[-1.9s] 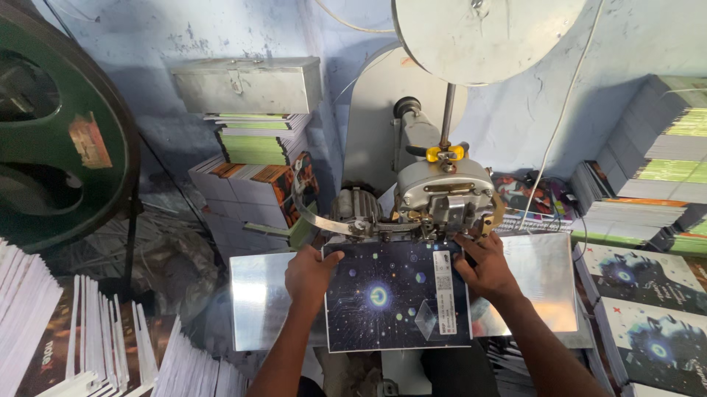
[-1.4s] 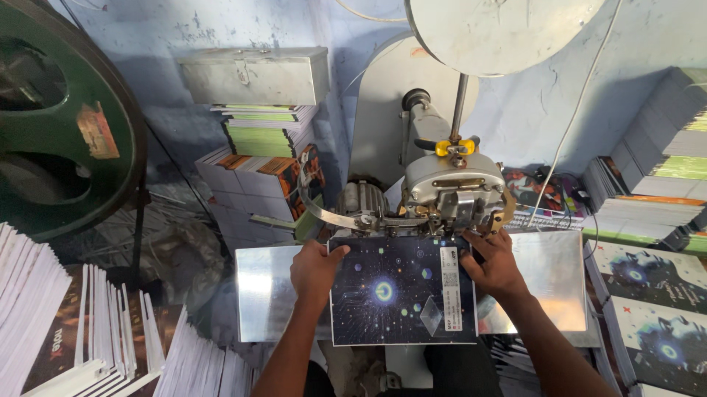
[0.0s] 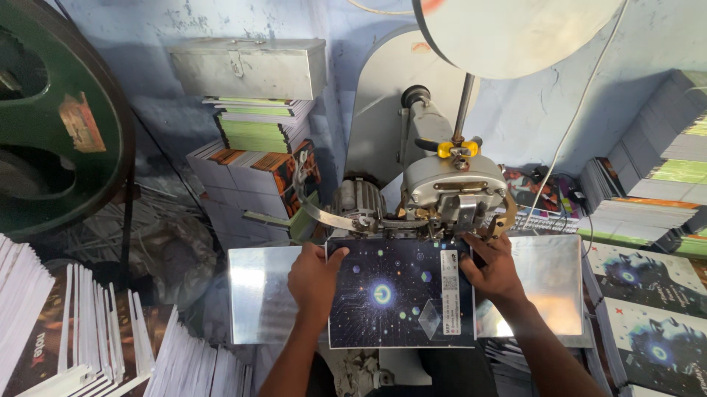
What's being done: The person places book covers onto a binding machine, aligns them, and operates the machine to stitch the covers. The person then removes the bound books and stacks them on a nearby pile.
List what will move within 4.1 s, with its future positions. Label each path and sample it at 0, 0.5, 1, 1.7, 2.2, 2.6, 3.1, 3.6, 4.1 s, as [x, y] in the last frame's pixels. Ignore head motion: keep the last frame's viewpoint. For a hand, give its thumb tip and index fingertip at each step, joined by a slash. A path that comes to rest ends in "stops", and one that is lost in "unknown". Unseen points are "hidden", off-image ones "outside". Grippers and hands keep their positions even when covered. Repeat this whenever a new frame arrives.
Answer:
notebook with blue and white futuristic face cover: [400, 293] [407, 291] [421, 292] [439, 293] [451, 290] [456, 291] [456, 292] [466, 291] [487, 290]
left hand: [348, 251]/[325, 260] [344, 262]/[339, 247] [362, 264]/[362, 248] [378, 267]/[378, 249] [391, 267]/[390, 248] [395, 268]/[395, 249] [396, 268]/[394, 250] [407, 268]/[406, 251] [423, 269]/[427, 249]
right hand: [465, 260]/[462, 232] [467, 257]/[466, 231] [455, 256]/[459, 234] [472, 255]/[479, 235] [483, 253]/[485, 230] [489, 253]/[492, 234] [489, 253]/[492, 231] [482, 246]/[486, 232] [460, 250]/[461, 239]

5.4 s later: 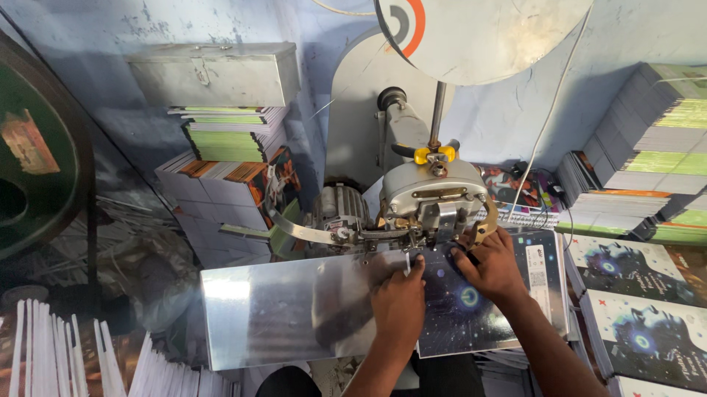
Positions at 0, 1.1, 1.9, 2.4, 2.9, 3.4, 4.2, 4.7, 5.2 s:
notebook with blue and white futuristic face cover: [487, 294] [494, 298] [520, 295] [547, 292] [582, 281] [615, 265] [550, 275] [560, 295] [574, 297]
left hand: [424, 282]/[422, 258] [426, 299]/[421, 262] [424, 316]/[426, 271] [432, 323]/[428, 278] [435, 324]/[432, 289] [438, 320]/[428, 288] [444, 331]/[440, 298] [536, 344]/[530, 331] [530, 336]/[532, 337]
right hand: [456, 254]/[461, 242] [478, 268]/[480, 249] [516, 264]/[511, 238] [547, 263]/[548, 239] [597, 263]/[603, 256] [642, 260]/[665, 260] [547, 283]/[549, 259] [504, 293]/[525, 268] [565, 321]/[570, 308]

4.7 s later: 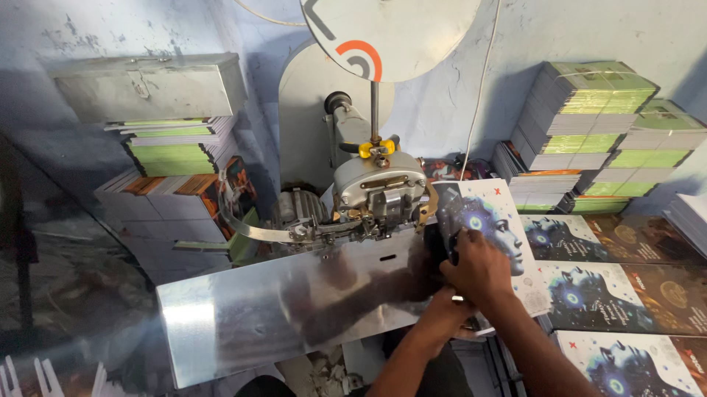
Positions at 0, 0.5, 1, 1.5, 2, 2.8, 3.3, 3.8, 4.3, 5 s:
notebook with blue and white futuristic face cover: [490, 254] [502, 254] [502, 252] [520, 248] [576, 247] [497, 302] [497, 302] hidden hidden hidden
left hand: [478, 302]/[474, 293] [475, 297]/[477, 299] [474, 290]/[478, 292] [492, 302]/[481, 296] [423, 282]/[406, 263] [416, 289]/[404, 264] [417, 288]/[403, 263] [398, 282]/[385, 258] [359, 287]/[344, 265] [266, 300]/[245, 279]
right hand: [449, 263]/[465, 239] [499, 277]/[503, 266] [550, 303]/[543, 291] [548, 307]/[549, 294] [595, 295]/[598, 288] [525, 298]/[520, 308] [542, 256]/[554, 250] [465, 251]/[480, 230] [415, 273]/[418, 244] [353, 282]/[345, 255]

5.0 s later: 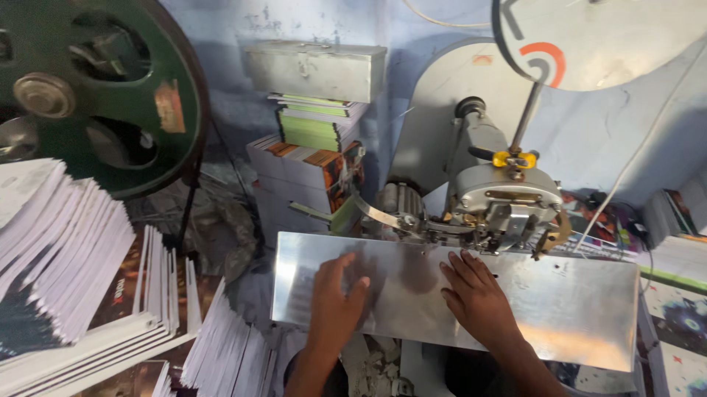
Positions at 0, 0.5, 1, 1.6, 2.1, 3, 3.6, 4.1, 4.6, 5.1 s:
notebook with blue and white futuristic face cover: [15, 190] [15, 190] [15, 190] outside outside outside [134, 256] [223, 255] [291, 258] [313, 267]
left hand: [364, 280]/[350, 255] [254, 263]/[235, 239] [81, 247]/[37, 222] outside [23, 283]/[21, 253] [95, 311]/[91, 274] [229, 334]/[195, 288] [211, 249]/[185, 186] [257, 222]/[256, 192] [280, 234]/[275, 212]
right hand: [445, 293]/[444, 265] [424, 287]/[424, 252] [418, 290]/[421, 253] [416, 288]/[420, 252] [373, 302]/[377, 270] [133, 250]/[132, 264] [227, 252]/[223, 235] [297, 256]/[291, 235] [358, 262]/[350, 243] [376, 269]/[369, 250]

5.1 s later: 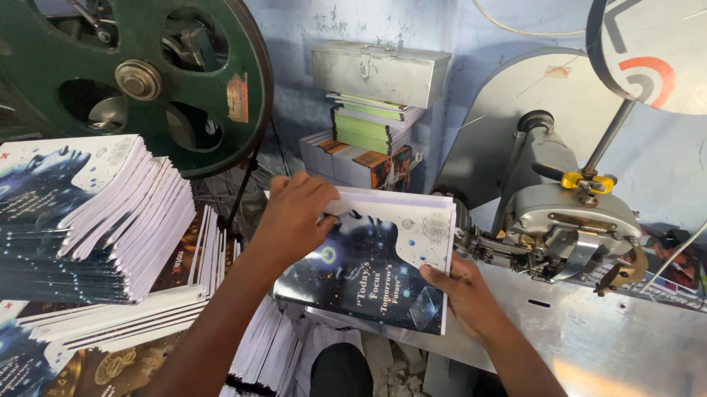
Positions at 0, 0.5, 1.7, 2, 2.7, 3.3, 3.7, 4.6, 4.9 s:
notebook with blue and white futuristic face cover: [362, 260] [366, 268] [306, 271] [307, 275] [323, 249] [341, 278] [357, 283] [387, 297] [403, 300]
left hand: [335, 223]/[333, 202] [283, 231]/[289, 227] [240, 307]/[246, 284] [229, 304]/[238, 284] [248, 268]/[251, 258] [287, 245]/[286, 238] [312, 240]/[309, 236] [346, 248]/[330, 250] [360, 252]/[345, 256]
right hand: [423, 271]/[417, 252] [433, 282]/[424, 266] [409, 333]/[390, 297] [397, 334]/[382, 311] [389, 293]/[378, 284] [406, 275]/[397, 271] [420, 272]/[414, 274] [452, 285]/[453, 291] [472, 288]/[473, 298]

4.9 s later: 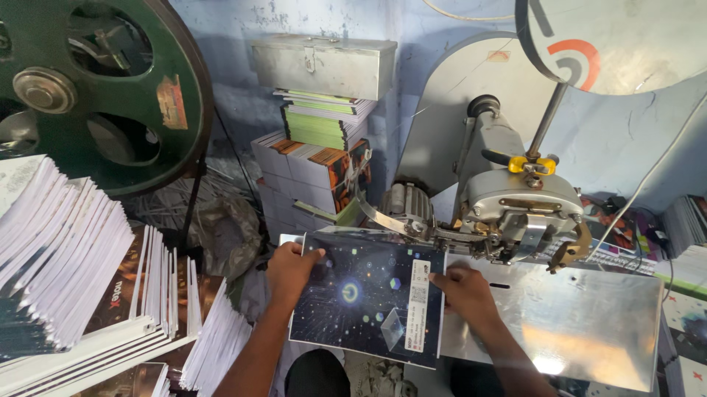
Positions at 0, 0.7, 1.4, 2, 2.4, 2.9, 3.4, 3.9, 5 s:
notebook with blue and white futuristic face cover: [369, 297] [407, 304] [433, 308] [450, 308] [454, 309] [455, 309] [478, 313] [492, 314] [505, 317]
left hand: [322, 253]/[307, 259] [358, 258]/[343, 263] [383, 263]/[365, 266] [399, 262]/[379, 266] [402, 263]/[386, 263] [402, 268]/[395, 254] [423, 278]/[421, 261] [435, 280]/[436, 262] [449, 282]/[450, 267]
right hand: [434, 277]/[437, 287] [474, 282]/[478, 291] [502, 292]/[529, 285] [517, 293]/[530, 253] [520, 294]/[534, 257] [521, 293]/[535, 257] [508, 291]/[521, 258] [520, 293]/[531, 256] [534, 293]/[545, 262]

